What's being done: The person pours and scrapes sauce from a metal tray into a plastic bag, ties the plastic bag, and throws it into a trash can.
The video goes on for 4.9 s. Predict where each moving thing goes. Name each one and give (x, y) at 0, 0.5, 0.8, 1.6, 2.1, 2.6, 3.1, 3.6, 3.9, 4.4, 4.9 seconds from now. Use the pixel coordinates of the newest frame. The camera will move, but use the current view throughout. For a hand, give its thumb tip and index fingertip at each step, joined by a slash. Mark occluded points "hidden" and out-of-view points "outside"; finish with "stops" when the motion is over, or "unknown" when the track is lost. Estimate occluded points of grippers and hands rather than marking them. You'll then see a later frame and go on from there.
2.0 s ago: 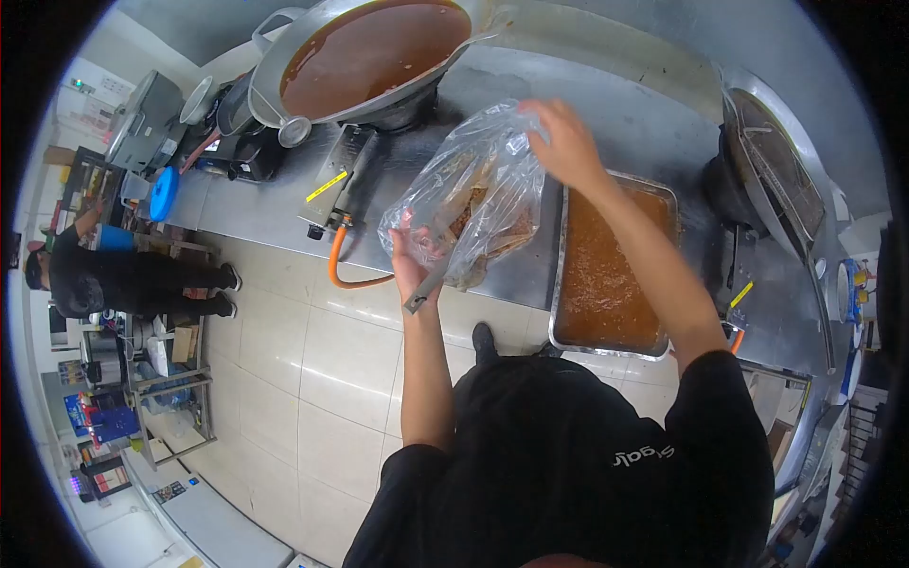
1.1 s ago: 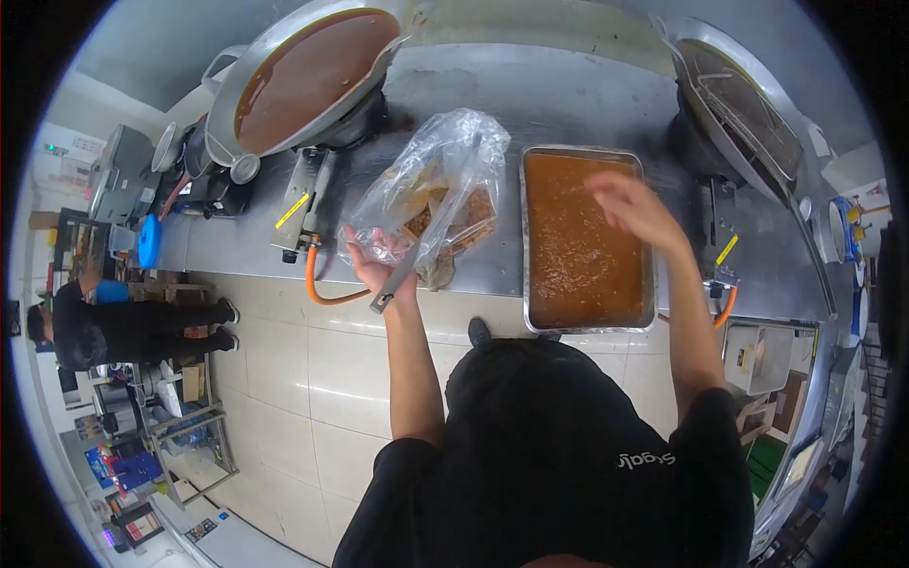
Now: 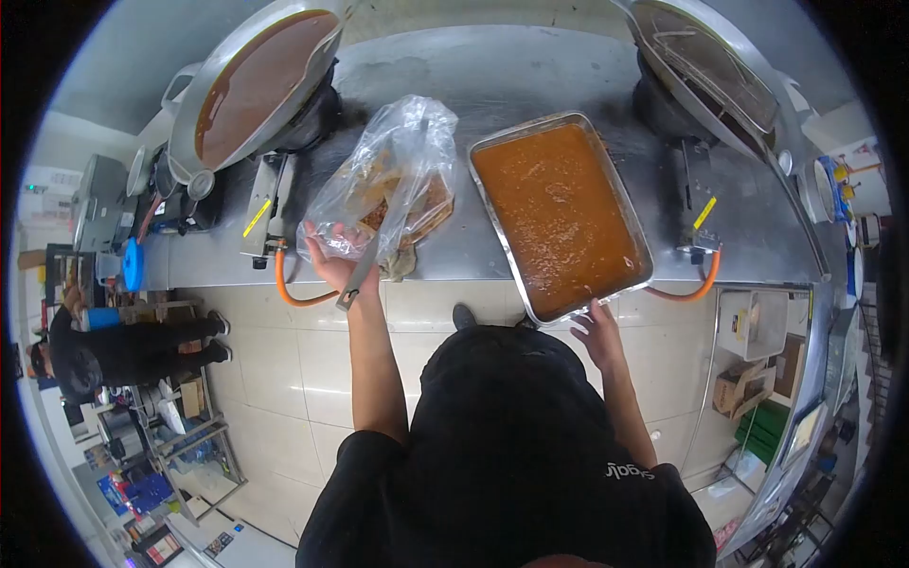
clear plastic bag: (386, 189) (388, 185) (386, 188) (385, 189) (359, 200) (335, 215) (330, 219) (329, 218) (330, 223) (329, 221) (321, 222)
rectangular metal tray: (560, 217) (560, 217) (565, 218) (585, 204) (547, 176) (508, 169) (502, 166) (497, 161) (493, 157) (489, 153) (484, 155)
right hand: (595, 300)/(587, 294) (583, 300)/(582, 286) (591, 303)/(594, 283) (641, 297)/(637, 273) (640, 267)/(629, 240) (606, 232)/(603, 220) (591, 225)/(585, 197) (586, 215)/(579, 185) (580, 213)/(575, 183) (573, 210)/(570, 182) (572, 206)/(569, 175)

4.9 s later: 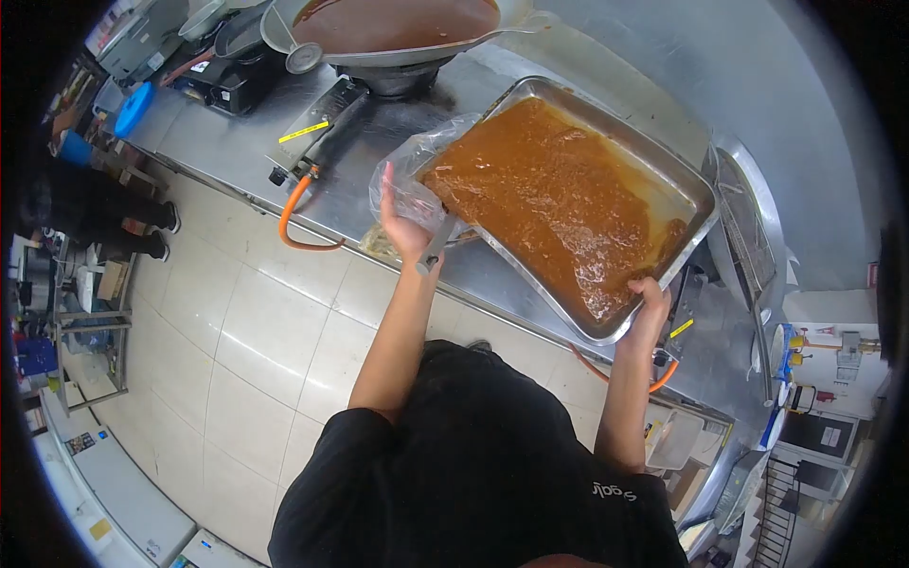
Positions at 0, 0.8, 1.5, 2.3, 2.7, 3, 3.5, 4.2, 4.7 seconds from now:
clear plastic bag: (406, 175) (408, 183) (410, 182) (423, 195) (420, 197) (423, 199) (433, 204) (441, 205) (448, 189)
rectangular metal tray: (568, 204) (566, 194) (564, 183) (567, 173) (556, 168) (555, 168) (556, 171) (565, 172) (599, 173)
left hand: (385, 183)/(395, 159) (389, 183)/(400, 160) (394, 184)/(404, 159) (397, 183)/(410, 161) (399, 188)/(412, 164) (404, 190)/(417, 165) (408, 194)/(416, 170) (421, 191)/(425, 169) (419, 172)/(421, 153)
right hand: (640, 281)/(639, 258) (640, 257)/(638, 235) (645, 221)/(638, 205) (636, 200)/(633, 189) (631, 199)/(631, 190) (627, 201)/(631, 187) (622, 212)/(638, 191) (621, 229)/(649, 203) (644, 227)/(668, 201)

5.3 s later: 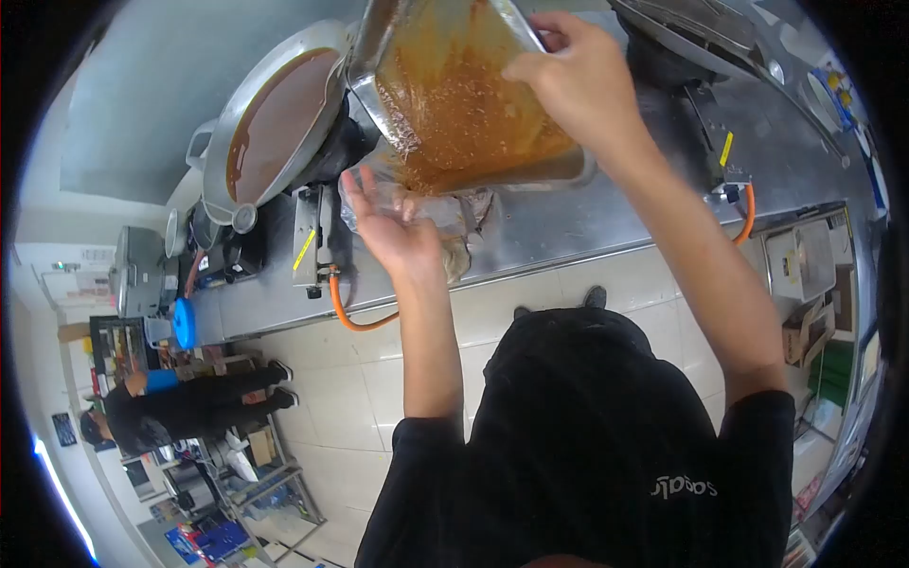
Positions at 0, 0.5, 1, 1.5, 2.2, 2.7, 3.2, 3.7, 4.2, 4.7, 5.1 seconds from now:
clear plastic bag: (426, 209) (448, 196) (492, 141) (564, 154) (492, 220) (495, 217) (491, 220) (516, 214) (474, 211) (478, 207) (486, 202)
rectangular metal tray: (466, 88) (487, 55) outside (685, 24) (568, 85) (550, 70) (549, 60) (545, 51) (514, 69) (513, 52) (523, 39)
left hand: (356, 189)/(349, 171) (351, 155)/(354, 134) (379, 53)/(395, 30) (473, 138)/(450, 97) (452, 250)/(426, 212) (483, 275)/(432, 224) (495, 231)/(416, 205) (590, 237)/(453, 188) (563, 231)/(433, 194) (526, 212)/(427, 187) (517, 217)/(424, 193)
right hand: (509, 62)/(521, 29) (526, 31)/(524, 26) outside (726, 14)/outside (690, 110)/(653, 24) (653, 100)/(612, 21) (652, 92)/(611, 15) (647, 83)/(603, 0) (648, 64)/outside (641, 52)/outside (656, 64)/outside

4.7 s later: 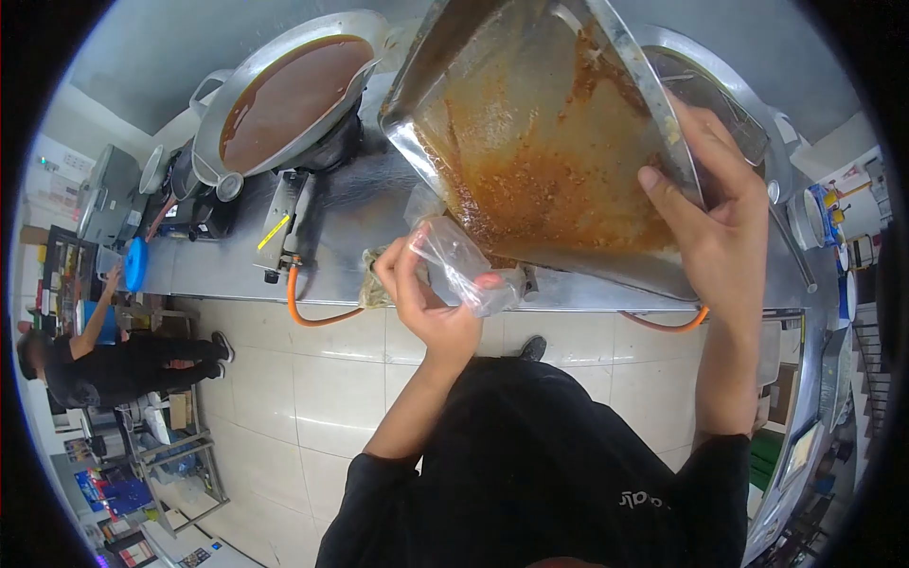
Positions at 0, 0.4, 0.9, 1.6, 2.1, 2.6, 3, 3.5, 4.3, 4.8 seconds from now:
clear plastic bag: (462, 260) (471, 258) (480, 266) (477, 267) (475, 271) (472, 265) (480, 265) (474, 269) (449, 282) (433, 290)
rectangular metal tray: (547, 142) (576, 136) (619, 157) (622, 161) (593, 146) (592, 120) (602, 120) (608, 94) (527, 175) (545, 162)
left hand: (503, 276)/(421, 228) (495, 280)/(416, 232) (495, 295)/(414, 248) (486, 301)/(408, 253) stops
right hand: (657, 178)/(649, 96) (665, 192)/(659, 112) (684, 211)/(683, 141) (701, 212)/(714, 153) (722, 213)/(751, 159) (776, 204)/(817, 171) (769, 204)/(812, 156) (744, 210)/(765, 139) (701, 218)/(712, 155) (703, 213)/(715, 160)

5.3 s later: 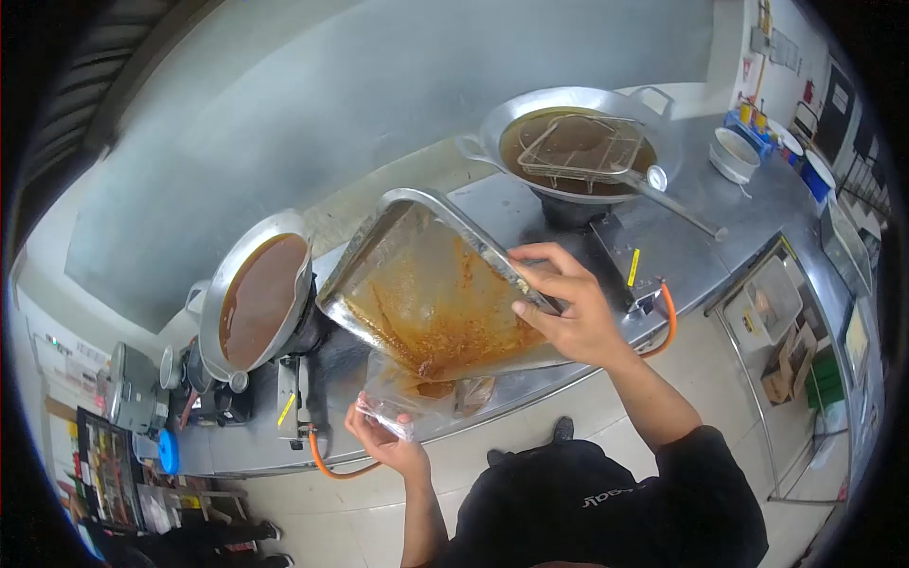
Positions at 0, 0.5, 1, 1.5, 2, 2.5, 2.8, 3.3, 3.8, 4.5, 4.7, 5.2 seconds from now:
clear plastic bag: (419, 398) (410, 402) (378, 379) (382, 377) (381, 408) (372, 393) (381, 382) (386, 387) (406, 373) (429, 368) (429, 368) (415, 373)
rectangular metal tray: (438, 291) (453, 281) (495, 310) (542, 313) (525, 315) stops
metal slotted spatula: hidden hidden hidden hidden hidden hidden hidden (412, 324) (484, 285) (588, 342) (577, 327) (545, 350)
left hand: (403, 409)/(362, 393) (386, 406)/(348, 396) (314, 406)/(299, 385) (349, 427)/(335, 396) (422, 465)/(382, 427) (419, 467)/(381, 430) (413, 462)/(376, 424) (406, 452)/(370, 413) (400, 429)/(370, 397) (392, 419)/(363, 385) (388, 415)/(360, 384) (370, 415)/(356, 392)
right hand: (521, 307)/(505, 269) (531, 288)/(527, 253) (576, 322)/(583, 301) (599, 349)/(622, 332) (416, 386)/(410, 395) (438, 418)/(438, 414) (442, 415)/(435, 411) (409, 307)/(422, 302) (559, 245)/(557, 253) (636, 349)/(635, 341) (627, 331)/(609, 327) (583, 366)/(564, 350)

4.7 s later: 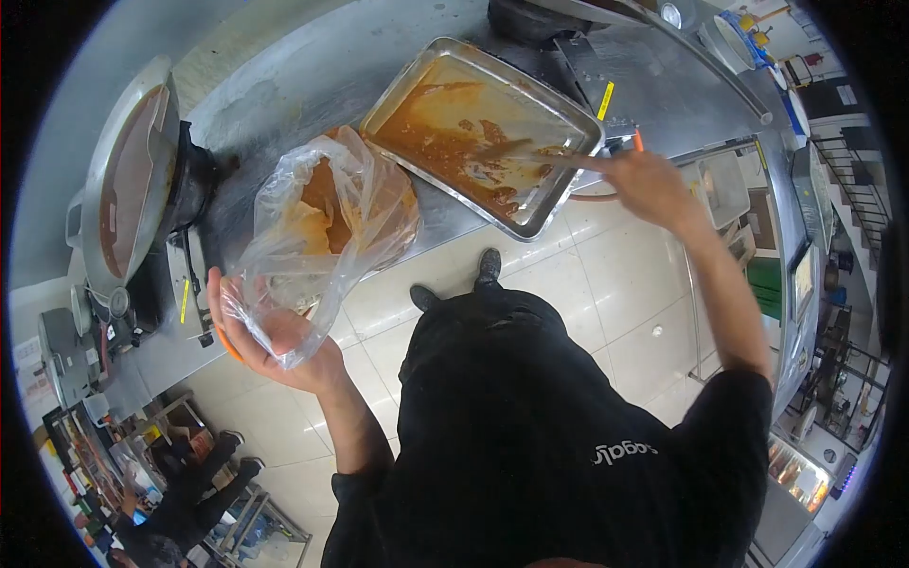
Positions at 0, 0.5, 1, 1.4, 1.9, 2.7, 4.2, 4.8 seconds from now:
clear plastic bag: (327, 227) (306, 239) (291, 245) (315, 235) (310, 221) (281, 217) (202, 262) (234, 242)
rectangular metal tray: (481, 135) (481, 135) (481, 135) (427, 116) (412, 98) stops
metal slotted spatula: (547, 158) (503, 183) (581, 169) (490, 121) (438, 99) (395, 43) (336, 81) (392, 82)
left hand: (269, 337)/(225, 280) (249, 330)/(222, 293) (256, 362)/(209, 306) (258, 335)/(217, 274) (261, 328)/(212, 277) (241, 313)/(208, 284) (228, 358)/(209, 289) (239, 346)/(207, 287)
right hand: (618, 178)/(593, 166) (559, 213)/(530, 186) (644, 174)/(620, 167) (547, 110)/(531, 109) (483, 99)/(465, 96) (436, 18)/(420, 24) (358, 67)/(362, 65) (445, 54)/(425, 58)

